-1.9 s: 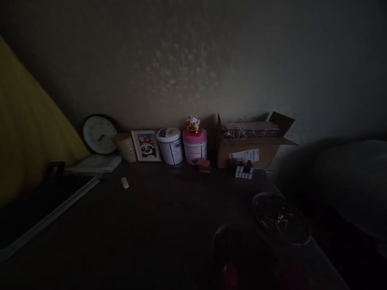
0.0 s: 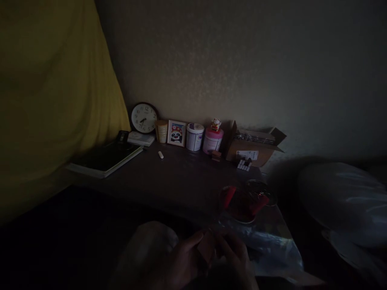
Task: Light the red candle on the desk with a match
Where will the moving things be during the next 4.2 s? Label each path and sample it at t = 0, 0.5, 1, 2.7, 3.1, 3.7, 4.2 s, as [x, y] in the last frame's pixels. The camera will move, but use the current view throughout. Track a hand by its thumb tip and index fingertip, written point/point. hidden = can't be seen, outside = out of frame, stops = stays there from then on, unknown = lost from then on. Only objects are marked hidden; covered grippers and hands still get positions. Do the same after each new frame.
small brown matchbox: [206, 246] [203, 251] [205, 254] [208, 258] [210, 256] [208, 245] [209, 243]
left hand: [205, 230]/[218, 235] [204, 231]/[211, 243] [207, 235]/[213, 254] [209, 240]/[215, 257] [207, 238]/[217, 235] [215, 254]/[214, 234] [219, 256]/[214, 230]
right hand: [218, 232]/[213, 238] [215, 242]/[206, 238] [214, 257]/[210, 272] [219, 246]/[216, 246] [221, 236]/[219, 239] [225, 244]/[215, 244] [225, 234]/[224, 235]

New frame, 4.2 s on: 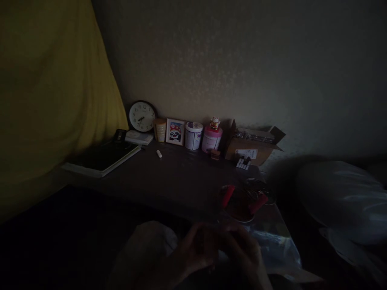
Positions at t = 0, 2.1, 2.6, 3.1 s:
small brown matchbox: [207, 242] hidden hidden [200, 214]
right hand: [224, 233]/[222, 234] [244, 223]/[241, 220] [238, 239]/[232, 229] [242, 218]/[238, 216]

